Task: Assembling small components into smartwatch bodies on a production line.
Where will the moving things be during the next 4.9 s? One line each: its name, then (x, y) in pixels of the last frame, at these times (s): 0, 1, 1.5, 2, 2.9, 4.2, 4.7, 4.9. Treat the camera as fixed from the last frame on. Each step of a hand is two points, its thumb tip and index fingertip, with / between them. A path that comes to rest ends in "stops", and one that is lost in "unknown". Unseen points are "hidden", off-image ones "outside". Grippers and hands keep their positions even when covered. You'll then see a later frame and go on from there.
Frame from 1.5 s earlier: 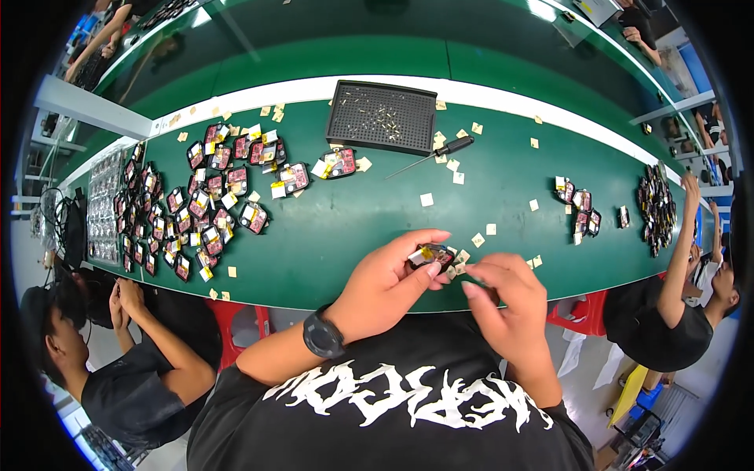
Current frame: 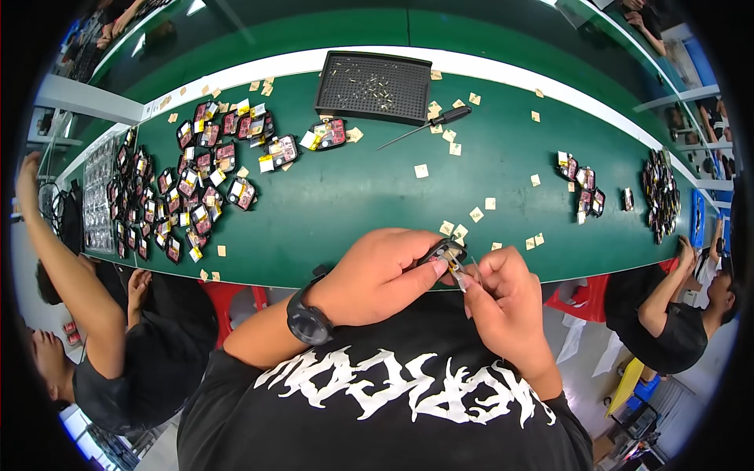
black smartwatch body: (445, 253) (454, 253) (457, 253) (444, 261) (435, 246) (423, 256) (240, 196) (200, 195)
beige adhesive backing square: hidden (497, 251) (483, 255) (471, 263) (448, 276) (497, 273) hidden hidden
left hand: (438, 267)/(448, 258) (444, 262)/(449, 261) (441, 273)/(451, 261) (443, 276)/(451, 260) (433, 257)/(443, 233) (418, 267)/(435, 240) (242, 204)/(229, 197) (199, 199)/(191, 195)
right hand: (462, 280)/(480, 275) (467, 267)/(471, 263) (462, 266)/(468, 258) (454, 265)/(459, 260) (448, 275)/(450, 246) (492, 277)/(493, 258) (581, 192)/(572, 142) (578, 184)/(569, 143)

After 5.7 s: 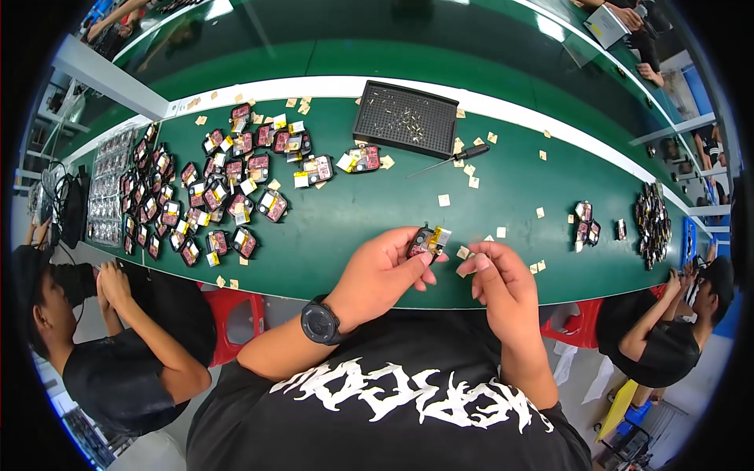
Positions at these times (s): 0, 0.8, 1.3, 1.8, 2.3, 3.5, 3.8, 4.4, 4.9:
black smartwatch body: (426, 244) (439, 254) (431, 260) (421, 259) (427, 261) (424, 252) (418, 247) (414, 242) (414, 243)
metal tweezers: hidden (468, 289) (469, 267) (461, 277) hidden hidden (448, 278) hidden hidden
beige adhesive backing square: hidden hidden hidden (443, 277) (455, 264) (437, 268) (432, 269) (432, 270) (510, 249)
left hand: (429, 257)/(439, 237) (432, 265)/(443, 248) (428, 270)/(445, 255) (431, 268)/(443, 262) (431, 272)/(446, 257) (426, 268)/(439, 250) (425, 264)/(436, 242) (420, 271)/(435, 238) (414, 273)/(433, 235)
right hand: (477, 261)/(472, 247) (448, 270)/(464, 270) (462, 273)/(475, 269) (452, 279)/(450, 261) (447, 274)/(450, 268) (577, 251)/(577, 246) (455, 278)/(444, 244) (450, 275)/(429, 243) (503, 259)/(499, 264)

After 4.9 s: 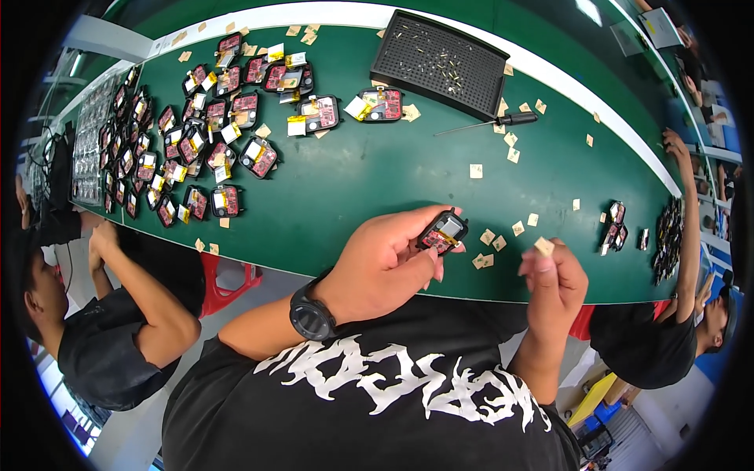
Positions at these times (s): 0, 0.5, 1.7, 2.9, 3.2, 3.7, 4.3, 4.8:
black smartwatch body: (442, 233) (448, 241) (494, 299) (483, 306) (471, 294) (454, 280) (465, 298) (466, 301)
metal tweezers: hidden hidden (494, 322) (479, 326) (473, 319) (481, 323) (468, 321) (467, 321)
beige adhesive backing square: (543, 246) (515, 251) stops
left hand: (428, 255)/(457, 212) (433, 257)/(460, 215) (479, 289)/(506, 279) (473, 291)/(503, 285) (463, 292)/(488, 277) (449, 290)/(475, 257) (427, 307)/(491, 265) (428, 306)/(492, 273)
right hand: (533, 256)/(525, 259) (523, 267)/(525, 274) (513, 323)/(517, 313) (502, 333)/(505, 324) (498, 328)/(499, 317) (502, 331)/(506, 317) (492, 331)/(494, 318) (493, 329)/(493, 321)

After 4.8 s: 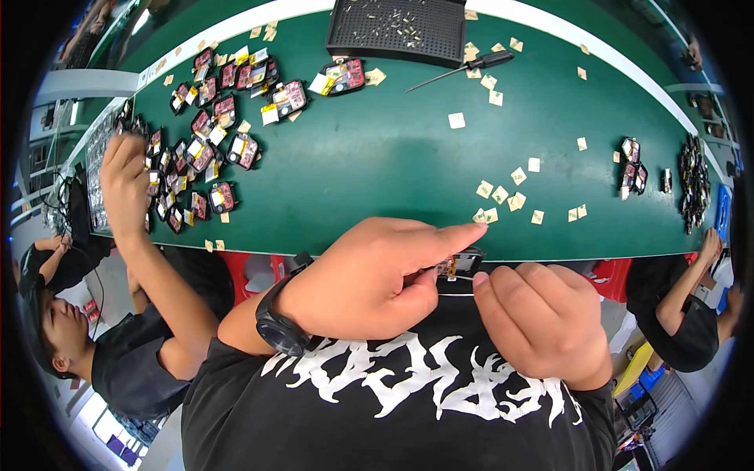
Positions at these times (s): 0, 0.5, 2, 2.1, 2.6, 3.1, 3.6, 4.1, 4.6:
black smartwatch body: (459, 264) (270, 172) hidden hidden hidden hidden hidden hidden hidden
black smartwatch body: (628, 178) (628, 178) (478, 197) (477, 201) (466, 200) (458, 203) (451, 202) stops
metal tweezers: (465, 286) (637, 216) hidden (515, 261) (503, 251) (494, 230) (512, 222) (517, 222) (498, 206)
left hand: (420, 274)/(483, 229) (268, 180)/(264, 161) (470, 213)/(482, 183) (466, 211)/(478, 183) (456, 213)/(467, 180) (449, 208)/(465, 184) (451, 213)/(461, 184) (452, 209)/(462, 189) (449, 217)/(462, 194)
right hand: (497, 293)/(494, 283) (620, 201)/(637, 201) (517, 223)/(521, 215) (507, 227)/(515, 223) (481, 232)/(495, 234) (479, 236)/(495, 238) (470, 241)/(484, 214) (477, 221)/(480, 218) (467, 214)/(470, 208)

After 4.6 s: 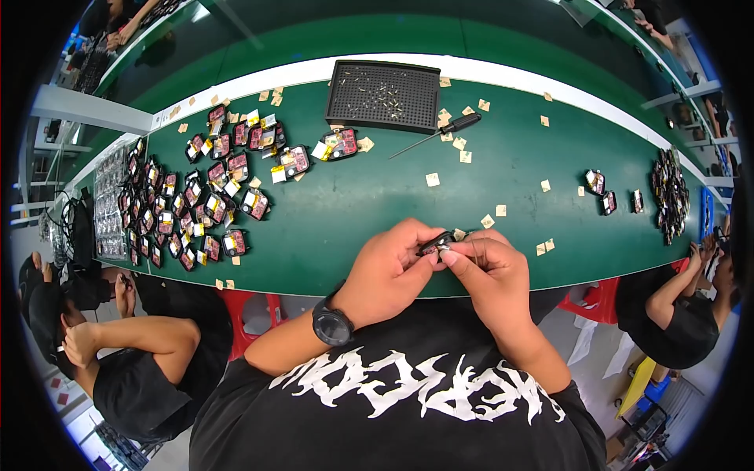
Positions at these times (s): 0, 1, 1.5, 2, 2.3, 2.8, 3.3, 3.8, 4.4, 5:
black smartwatch body: (435, 244) (446, 259) (443, 281) (419, 280) (320, 244) (171, 211) hidden hidden hidden hidden
black smartwatch body: (608, 203) (608, 203) (608, 203) (608, 203) (608, 203) (608, 207) (608, 212) (495, 256) (522, 274) (503, 277)
beige adhesive backing square: hidden hidden hidden hidden hidden hidden hidden (516, 245) (507, 305) (501, 309)
left hand: (432, 258)/(443, 238) (438, 273)/(457, 239) (416, 299)/(457, 250) (396, 301)/(426, 249) (315, 259)/(317, 229) (176, 215)/(167, 212) (210, 189)/(197, 170) (488, 246)/(502, 231) (488, 283)/(514, 255) (480, 293)/(502, 256)
right hand: (447, 254)/(450, 249) (459, 262)/(455, 259) (454, 283)/(453, 273) (426, 287)/(426, 270) (530, 219)/(533, 209) (604, 200)/(611, 187) (595, 216)/(615, 209) (501, 287)/(517, 257) (510, 296)/(519, 273) (500, 303)/(507, 271)

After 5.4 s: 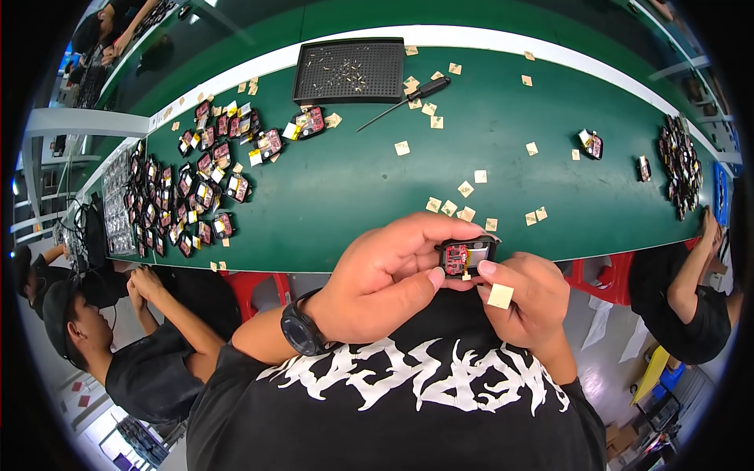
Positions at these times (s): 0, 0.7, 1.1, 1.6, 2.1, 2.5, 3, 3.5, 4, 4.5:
black smartwatch body: (467, 257) (440, 238) (184, 179) hidden hidden hidden hidden hidden hidden hidden
black smartwatch body: (591, 144) (591, 144) (591, 144) (593, 166) (437, 214) (433, 213) (437, 217) (438, 226) (435, 226) (440, 232)
metal tweezers: hidden hidden hidden hidden hidden hidden (469, 264) (464, 253) (475, 257) (467, 247)
beige adhesive backing square: (500, 296) (504, 279) hidden hidden hidden hidden hidden hidden hidden hidden
left hand: (440, 271)/(471, 228) (431, 256)/(447, 219) (188, 186)/(180, 171) (175, 174)/(163, 170) (433, 226)/(439, 177) (427, 217)/(435, 180) (432, 231)/(441, 196) (432, 236)/(442, 203) (428, 236)/(435, 195) (433, 240)/(446, 205)
right hand: (484, 285)/(478, 262) (495, 276)/(494, 248) (583, 161)/(609, 136) (582, 171)/(591, 160) (480, 219)/(460, 217) (501, 214)/(497, 264) (463, 249)/(465, 247) (453, 247)/(463, 244) (468, 255)/(479, 252) (457, 254)/(471, 251)

